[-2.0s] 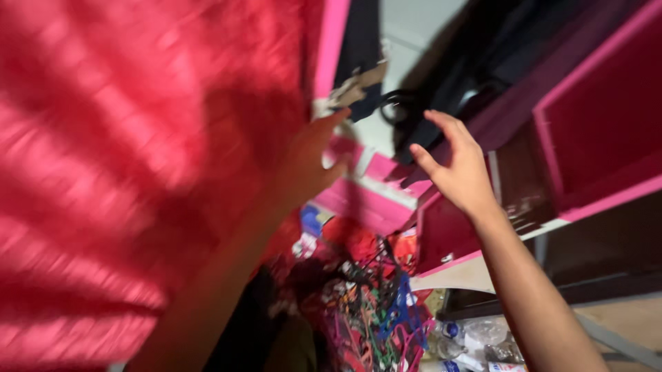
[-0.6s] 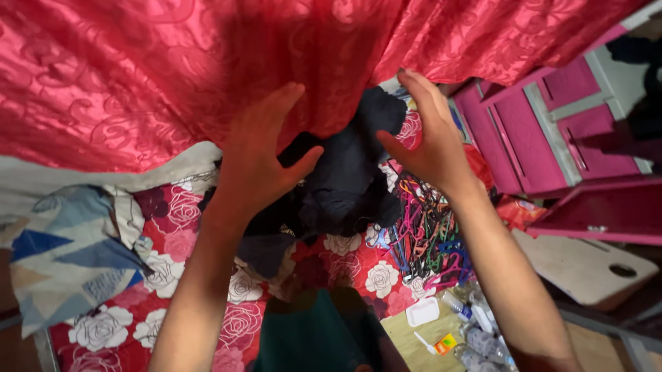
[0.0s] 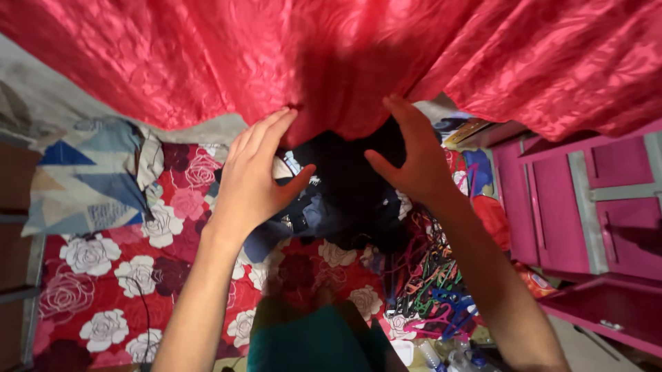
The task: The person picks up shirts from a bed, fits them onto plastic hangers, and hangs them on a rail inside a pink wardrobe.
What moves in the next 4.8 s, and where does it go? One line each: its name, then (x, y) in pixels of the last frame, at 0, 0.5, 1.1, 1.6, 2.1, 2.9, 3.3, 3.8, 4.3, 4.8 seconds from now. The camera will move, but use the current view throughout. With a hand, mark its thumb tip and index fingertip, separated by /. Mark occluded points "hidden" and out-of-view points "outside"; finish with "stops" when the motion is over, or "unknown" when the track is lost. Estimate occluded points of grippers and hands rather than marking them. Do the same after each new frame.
black BOY LONDON T-shirt: hidden (259, 205) (259, 205) (231, 192) (268, 197) (419, 220) (458, 250) (473, 282) (473, 284) (486, 279)
left hand: (310, 172)/(292, 114) (251, 206)/(231, 173) (242, 189)/(229, 168) (235, 191)/(235, 184) (268, 158)/(267, 152) (441, 177)/(441, 166) (489, 213)/(488, 195) (470, 299)/(486, 276) (474, 263)/(480, 264) (480, 252)/(487, 244)
right hand: (370, 154)/(389, 100) (302, 189)/(305, 153) (271, 178)/(270, 157) (279, 184)/(277, 173) (324, 159)/(326, 155) (511, 240)/(518, 246) (539, 306)/(555, 310) (513, 284)/(518, 278) (444, 286)/(479, 294) (491, 308)/(490, 300)

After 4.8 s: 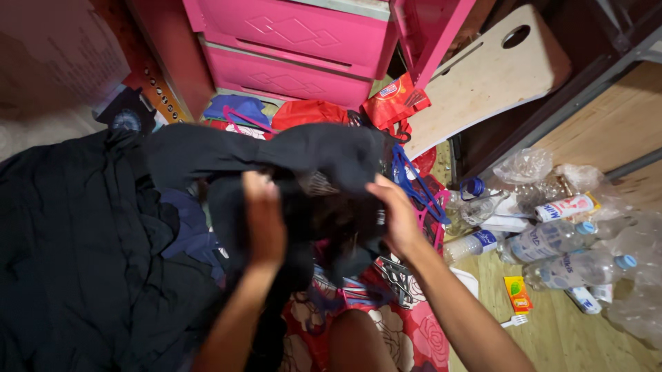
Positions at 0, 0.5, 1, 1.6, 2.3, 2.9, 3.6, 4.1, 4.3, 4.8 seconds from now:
black BOY LONDON T-shirt: (305, 196) (296, 215) (303, 209) (312, 221) (276, 255) (290, 265) (307, 266) (334, 178) (332, 200) (297, 256)
left hand: (272, 185)/(266, 168) (272, 213)/(303, 191) (291, 193)/(264, 169) (283, 214)/(302, 204) (286, 225)/(293, 212) (246, 242)/(255, 222) (274, 281)/(280, 275) (302, 128)/(305, 99) (299, 221)/(312, 212) (258, 230)/(261, 213)
right hand: (369, 191)/(356, 188) (315, 222)/(317, 185) (321, 250)/(330, 217) (315, 242)/(295, 226) (335, 238)/(351, 181) (349, 229)/(350, 223) (357, 260)/(352, 242) (425, 110)/(430, 89) (380, 234)/(372, 229) (365, 227)/(365, 225)

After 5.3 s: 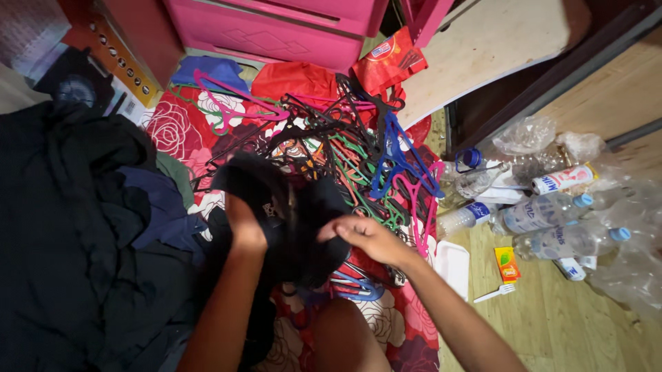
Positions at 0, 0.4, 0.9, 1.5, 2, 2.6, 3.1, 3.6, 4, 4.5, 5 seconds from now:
black BOY LONDON T-shirt: (290, 232) (293, 227) (295, 220) (304, 230) (297, 236) (300, 246) (304, 254) (296, 267) (300, 270) (315, 280) (321, 296)
pink plastic hanger: hidden hidden (344, 243) (348, 221) (352, 207) (373, 211) (392, 217) (393, 253) (394, 254) (437, 228) (392, 184)
left hand: (230, 175)/(249, 167) (242, 198)/(258, 188) (295, 225)/(304, 216) (290, 215)/(279, 186) (319, 230)/(320, 196) (315, 234)/(317, 201) (305, 214)/(298, 176) (361, 263)/(361, 222) (365, 247)/(361, 230) (372, 243)/(372, 204) (324, 218)/(320, 198)
right hand: (345, 232)/(332, 240) (347, 254)/(342, 250) (331, 249)/(328, 242) (351, 222)/(349, 223) (355, 213)/(357, 215) (386, 219)/(384, 216) (403, 232)/(404, 227) (404, 266)/(405, 256) (382, 266)/(395, 254) (434, 229)/(447, 223) (424, 208)/(412, 185)

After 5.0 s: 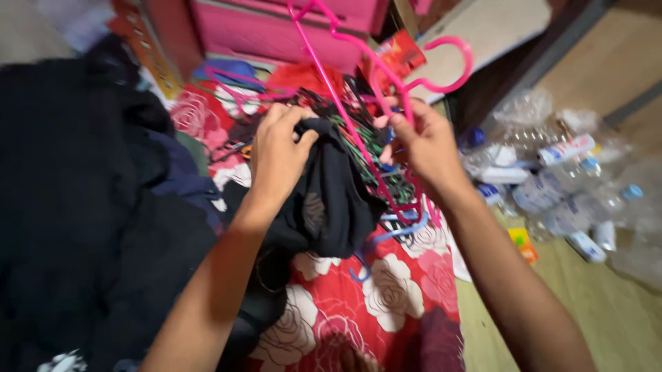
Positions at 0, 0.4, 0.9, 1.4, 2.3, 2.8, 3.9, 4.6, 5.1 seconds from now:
black BOY LONDON T-shirt: (316, 207) (272, 213) (258, 227) (239, 234) (267, 228) (285, 230) (316, 235) (320, 219) (318, 151)
pink plastic hanger: (370, 109) (311, 46) (298, 50) (300, 118) (337, 168) (347, 160) (347, 185) (334, 170) (294, 32)
left hand: (316, 136)/(312, 118) (243, 142)/(247, 128) (245, 150)/(235, 145) (202, 126)/(190, 121) (160, 151)/(146, 146) (218, 170)/(208, 167) (316, 197)/(311, 162) (303, 188)/(283, 182) (271, 58)/(267, 74)
right hand: (395, 118)/(385, 105) (331, 92)/(321, 77) (314, 102)/(307, 120) (314, 159)/(311, 179) (360, 188)/(367, 198) (381, 175)/(392, 186) (357, 195)/(363, 194) (379, 185)/(383, 171) (332, 208)/(335, 163)

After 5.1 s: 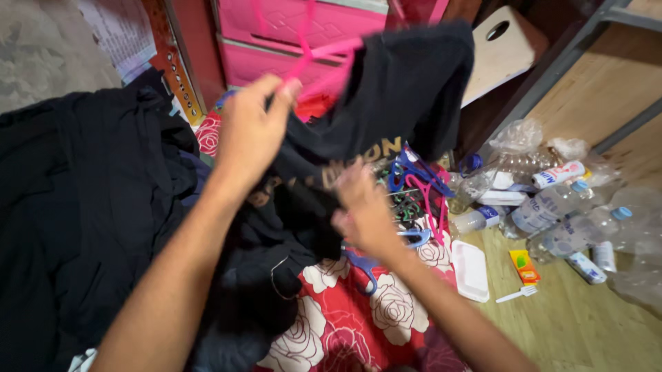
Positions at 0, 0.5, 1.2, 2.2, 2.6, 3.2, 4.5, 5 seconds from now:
black BOY LONDON T-shirt: (331, 165) (336, 170) outside hidden hidden hidden hidden hidden
pink plastic hanger: (316, 64) (353, 82) outside hidden hidden hidden hidden hidden
left hand: (296, 85)/(290, 97) (331, 82)/(312, 70) outside unknown
right hand: (339, 218)/(344, 177) (387, 117)/(396, 110) outside unknown

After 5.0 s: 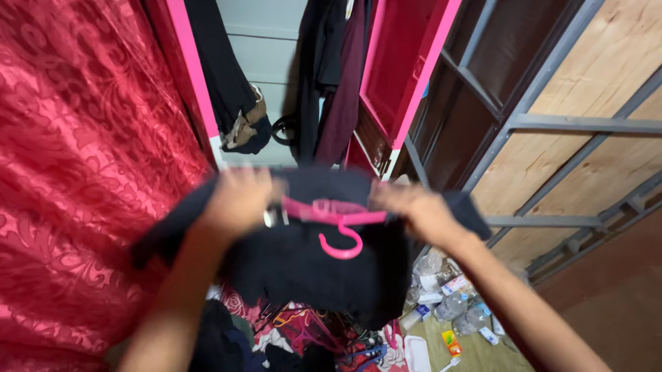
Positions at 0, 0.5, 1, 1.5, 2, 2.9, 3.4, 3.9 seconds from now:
black BOY LONDON T-shirt: (316, 258) (331, 269) (327, 287) (334, 256) (330, 202) (327, 112) (339, 37) (329, 36)
pink plastic hanger: (333, 215) (337, 206) (344, 233) (350, 172) (332, 123) (331, 12) outside outside
left hand: (282, 230)/(289, 207) (272, 229)/(284, 215) (282, 246)/(298, 237) (280, 199)/(290, 184) (281, 161)/(277, 124) (313, 79)/(304, 31) (310, 24)/outside (290, 15)/outside
right hand: (406, 214)/(375, 203) (410, 216)/(382, 198) (411, 250)/(395, 249) (417, 185)/(401, 177) (393, 161)/(383, 160) (355, 70)/(349, 57) outside outside

